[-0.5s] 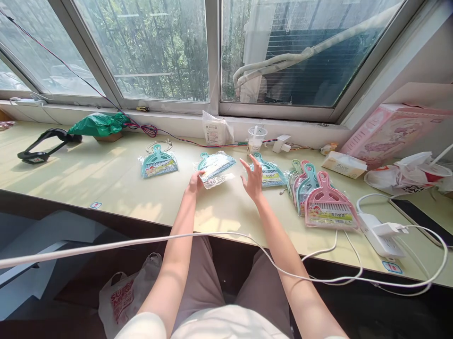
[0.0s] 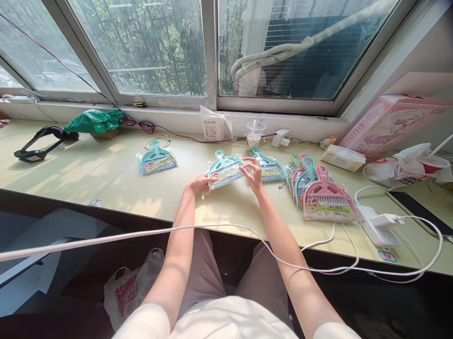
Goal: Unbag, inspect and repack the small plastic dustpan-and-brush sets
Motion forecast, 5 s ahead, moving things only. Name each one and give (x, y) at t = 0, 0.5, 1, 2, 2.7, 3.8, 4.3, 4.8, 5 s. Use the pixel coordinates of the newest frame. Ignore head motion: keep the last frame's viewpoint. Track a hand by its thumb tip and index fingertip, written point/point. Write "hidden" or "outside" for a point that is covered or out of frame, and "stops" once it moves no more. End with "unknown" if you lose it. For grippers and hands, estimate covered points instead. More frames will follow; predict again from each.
bagged teal dustpan-and-brush set: (226, 170) (229, 163) (228, 156) (267, 166) (263, 167) stops
mint green dustpan: (157, 158) (157, 158) (157, 158) (157, 158) (157, 158) (190, 177) (206, 160) (213, 168) (211, 171)
small mint green brush: (157, 157) (157, 157) (157, 157) (157, 157) (157, 157) (190, 176) (206, 160) (213, 167) (211, 170)
colorful paper label card: (159, 164) (159, 164) (159, 164) (159, 164) (159, 164) (192, 186) (213, 170) (219, 178) (217, 181)
clear plastic bag: (157, 160) (157, 160) (157, 160) (157, 160) (157, 160) (190, 179) (207, 162) (213, 167) (173, 148)
left hand: (219, 180)/(219, 177) (218, 176)/(218, 162) (217, 164)/(215, 162) (251, 173)/(251, 170) (209, 168)/(207, 158) (188, 173)/(185, 170) (198, 162)/(200, 159) (193, 159)/(197, 157) (167, 160)/(172, 156)
right hand: (240, 165)/(241, 171) (244, 163)/(246, 156) (237, 165)/(243, 155) (280, 172)/(286, 165) (279, 176)/(274, 165) (222, 189)/(211, 186) (222, 170)/(220, 172) (223, 171)/(227, 170) (221, 172)/(225, 170)

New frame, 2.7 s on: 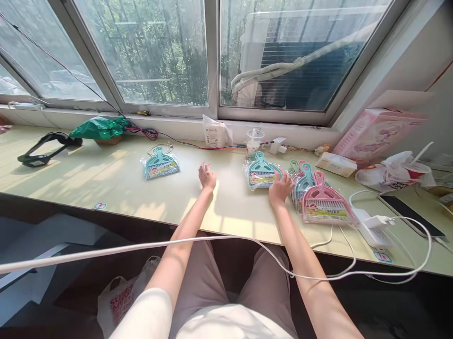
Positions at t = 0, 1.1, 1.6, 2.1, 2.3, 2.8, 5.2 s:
mint green dustpan: (160, 164) (194, 182) (209, 166) (216, 173) (214, 176) (214, 176) (200, 176)
small mint green brush: (160, 163) (194, 181) (209, 166) (216, 172) (214, 175) (214, 176) (230, 191)
colorful paper label card: (162, 169) (195, 190) (216, 175) (221, 183) (219, 185) (220, 185) (219, 200)
clear plastic bag: (160, 166) (194, 183) (210, 166) (216, 171) (177, 154) (147, 194) (147, 194)
left hand: (211, 173)/(209, 164) (191, 178)/(188, 175) (201, 168)/(202, 165) (196, 165)/(200, 163) (172, 165)/(176, 162) (187, 160)/(190, 157) (189, 171)/(184, 168)
right hand: (278, 181)/(273, 171) (224, 193)/(214, 190) (224, 175)/(222, 177) (225, 176)/(229, 175) (223, 176)/(227, 175) (223, 177)/(227, 176) (226, 176)/(229, 180)

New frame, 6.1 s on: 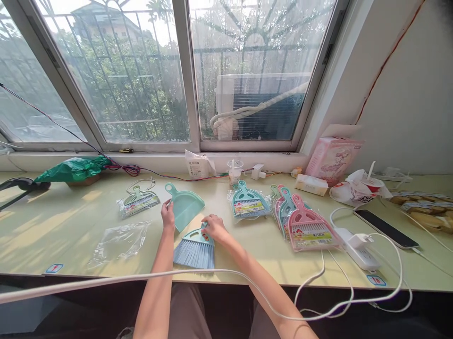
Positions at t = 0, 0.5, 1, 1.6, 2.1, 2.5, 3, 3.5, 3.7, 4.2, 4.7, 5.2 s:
mint green dustpan: (185, 206) (179, 207) (185, 208) (204, 217) (205, 218) (207, 219) (206, 216) (176, 200) (179, 199) (190, 202) stops
small mint green brush: (196, 247) (211, 240) (200, 219) (206, 217) (208, 218) (207, 219) (206, 216) (177, 200) (180, 199) (191, 203) stops
colorful paper label card: (205, 239) (205, 239) (205, 239) (205, 239) (205, 239) (205, 239) (205, 239) (205, 239) (200, 231) (199, 232) (204, 233) (211, 232)
left hand: (173, 200)/(172, 200) (166, 203)/(165, 203) (177, 200)/(180, 197) (202, 208)/(206, 206) (203, 207)/(207, 204) (204, 207)/(207, 205) (205, 209)/(205, 209) (172, 201)/(167, 201) (180, 203)/(171, 201) (189, 204)/(181, 202) stops
right hand: (204, 229)/(201, 222) (210, 228)/(212, 225) (210, 210)/(210, 209) (213, 206)/(212, 203) (213, 207)/(214, 204) (213, 206)/(215, 206) (215, 204)/(216, 203) (196, 239)/(192, 230) (198, 230)/(194, 223) (206, 230)/(201, 229) (211, 232)/(206, 226) (215, 232)/(211, 227)

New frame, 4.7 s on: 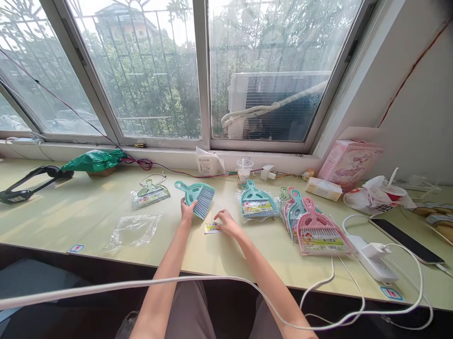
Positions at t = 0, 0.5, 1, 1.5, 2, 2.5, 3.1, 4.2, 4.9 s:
mint green dustpan: (198, 198) (198, 199) (211, 199) (213, 200) (211, 199) (216, 204) (216, 208) (208, 212) (213, 203)
small mint green brush: (199, 199) (199, 199) (211, 198) (213, 199) (211, 198) (216, 203) (216, 208) (207, 211) (213, 202)
colorful paper label card: (212, 228) (218, 228) (217, 206) (217, 206) (216, 205) (220, 208) (220, 212) (214, 215) (219, 208)
clear plastic bag: (134, 231) (134, 231) (134, 231) (134, 231) (134, 231) (134, 231) (152, 232) (180, 205) (211, 192)
left hand: (196, 199)/(189, 197) (197, 199)/(189, 197) (207, 199)/(203, 196) (211, 203)/(206, 197) (211, 203)/(206, 196) (213, 207)/(207, 197) (176, 228)/(180, 225) (180, 209)/(184, 201) (187, 192)/(169, 188)
right hand: (218, 228)/(213, 222) (222, 228)/(218, 223) (221, 205)/(222, 206) (225, 205)/(229, 200) (220, 205)/(227, 201) (221, 207)/(226, 205) (221, 210)/(225, 208) (215, 214)/(217, 209) (220, 206)/(223, 203)

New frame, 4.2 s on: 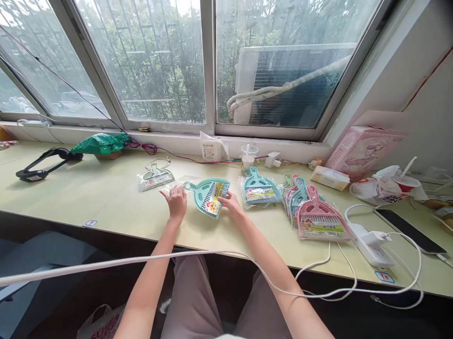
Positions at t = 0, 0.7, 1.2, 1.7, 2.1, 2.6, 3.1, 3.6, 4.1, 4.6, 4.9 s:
mint green dustpan: (210, 196) (215, 187) (224, 180) (222, 179) (221, 181) (215, 185) (228, 178) (228, 179) (220, 180) (216, 181) (206, 179)
small mint green brush: (209, 195) (215, 186) (224, 179) (222, 178) (221, 180) (215, 184) (228, 177) (228, 178) (220, 179) (216, 180) (206, 178)
colorful paper label card: (215, 198) (221, 192) (227, 187) (225, 186) (232, 186) (226, 188) (231, 184) (230, 187) (224, 188) (219, 188) (209, 183)
clear plastic bag: (183, 187) (212, 176) (218, 176) (216, 175) (215, 179) (212, 183) (227, 176) (226, 177) (222, 179) (216, 184) (205, 182)
left hand: (183, 191)/(187, 184) (189, 175)/(172, 171) (210, 183)/(209, 177) (206, 183)/(200, 178) (223, 191)/(231, 187) (228, 183)/(227, 180) (227, 185)/(223, 187) (214, 176)/(206, 172) (215, 186)/(216, 185) (213, 190)/(212, 186) (202, 187)/(202, 185)
right hand: (216, 197)/(219, 193) (222, 191)/(225, 187) (229, 188)/(233, 186) (226, 188)/(230, 185) (224, 189)/(228, 185) (221, 191)/(224, 183) (229, 186)/(232, 180) (231, 186)/(235, 180) (227, 187)/(230, 180) (222, 187)/(222, 182) (226, 190)/(221, 182)

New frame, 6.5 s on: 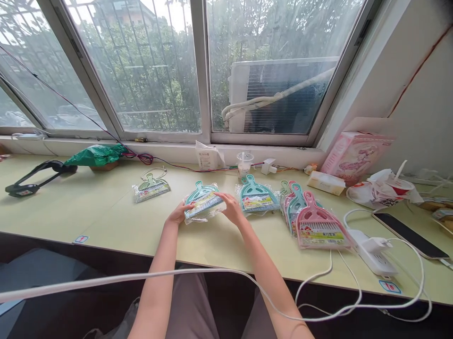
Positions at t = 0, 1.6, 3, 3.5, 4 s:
mint green dustpan: (203, 200) (220, 190) (241, 185) (307, 214) (273, 207)
small mint green brush: (203, 199) (220, 189) (242, 183) (307, 212) (273, 205)
colorful paper label card: (205, 204) (219, 194) (242, 192) (306, 222) (273, 212)
clear plastic bag: (203, 202) (220, 190) (241, 185) (307, 214) (273, 207)
left hand: (197, 206)/(198, 197) (207, 215)/(199, 187) (230, 227)/(227, 202) (251, 201)/(256, 202) (246, 195)/(246, 197)
right hand: (215, 209)/(212, 196) (232, 196)/(233, 190) (253, 197)/(255, 194) (318, 234)/(322, 231) (285, 219)/(288, 218)

